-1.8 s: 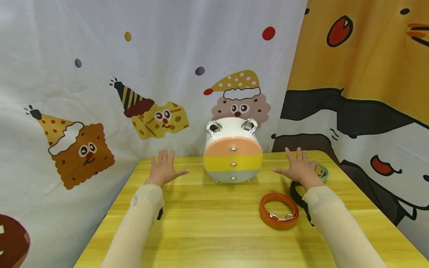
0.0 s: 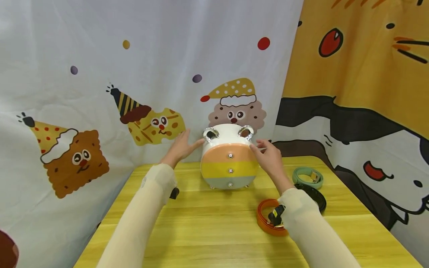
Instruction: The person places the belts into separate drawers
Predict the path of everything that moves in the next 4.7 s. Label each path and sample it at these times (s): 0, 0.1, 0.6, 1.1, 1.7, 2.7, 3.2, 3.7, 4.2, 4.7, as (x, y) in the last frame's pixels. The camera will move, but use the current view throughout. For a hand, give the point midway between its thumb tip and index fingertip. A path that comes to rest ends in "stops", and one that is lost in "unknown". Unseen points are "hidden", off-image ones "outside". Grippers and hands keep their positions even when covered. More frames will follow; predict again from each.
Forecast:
left hand: (197, 134) (198, 133) (203, 130) (208, 132) (214, 136) (211, 139) stops
right hand: (255, 143) (253, 144) (242, 147) (234, 152) (232, 155) (230, 155) (230, 156) (232, 157) (232, 160) (232, 164)

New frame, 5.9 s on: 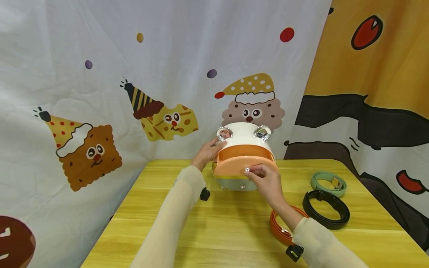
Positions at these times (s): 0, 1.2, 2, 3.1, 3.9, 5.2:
right hand: (248, 172) (250, 177) (260, 177) (299, 178) (321, 187) (343, 208)

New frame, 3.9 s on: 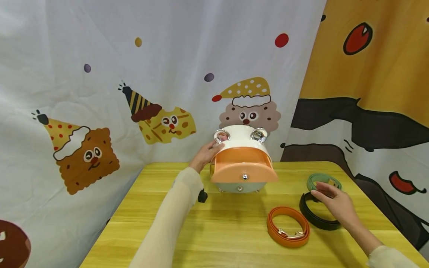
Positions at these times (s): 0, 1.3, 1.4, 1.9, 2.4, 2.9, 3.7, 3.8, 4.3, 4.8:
coiled black belt: (321, 211) (321, 211) (321, 211) (321, 211) (323, 211) (322, 209) (318, 207) (318, 205) (314, 190) (307, 173)
right hand: (316, 188) (338, 209) (338, 210) (335, 220) (336, 223) (335, 222) (334, 216) (333, 214) (330, 200) (324, 183)

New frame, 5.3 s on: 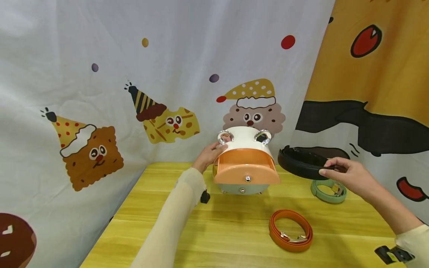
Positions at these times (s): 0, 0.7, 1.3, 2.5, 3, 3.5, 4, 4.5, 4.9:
coiled black belt: (305, 163) (284, 156) (269, 155) (252, 157) (249, 157) (248, 157) (247, 157) (246, 158) (242, 158)
right hand: (326, 172) (304, 161) (289, 158) (269, 158) (266, 159) (263, 159) stops

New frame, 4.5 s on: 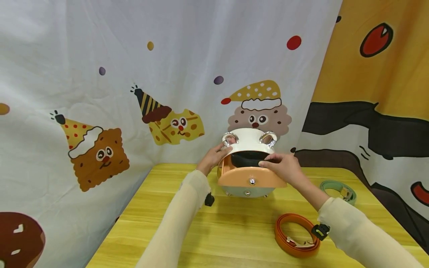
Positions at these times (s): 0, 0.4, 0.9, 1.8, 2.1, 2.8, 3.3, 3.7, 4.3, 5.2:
right hand: (265, 162) (266, 160) (269, 156) (272, 153) (271, 156) (265, 169) (259, 179) (256, 184) (253, 181) (251, 174)

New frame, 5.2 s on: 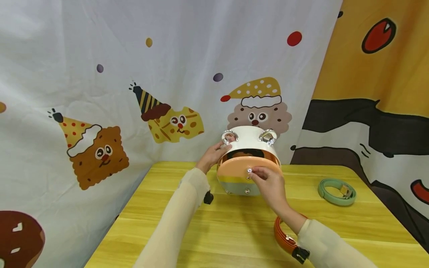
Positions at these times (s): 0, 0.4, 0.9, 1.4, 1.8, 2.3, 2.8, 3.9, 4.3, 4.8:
right hand: (251, 173) (250, 170) (251, 167) (251, 164) (251, 163) (251, 162) (251, 163) (255, 171) (252, 176) (248, 178)

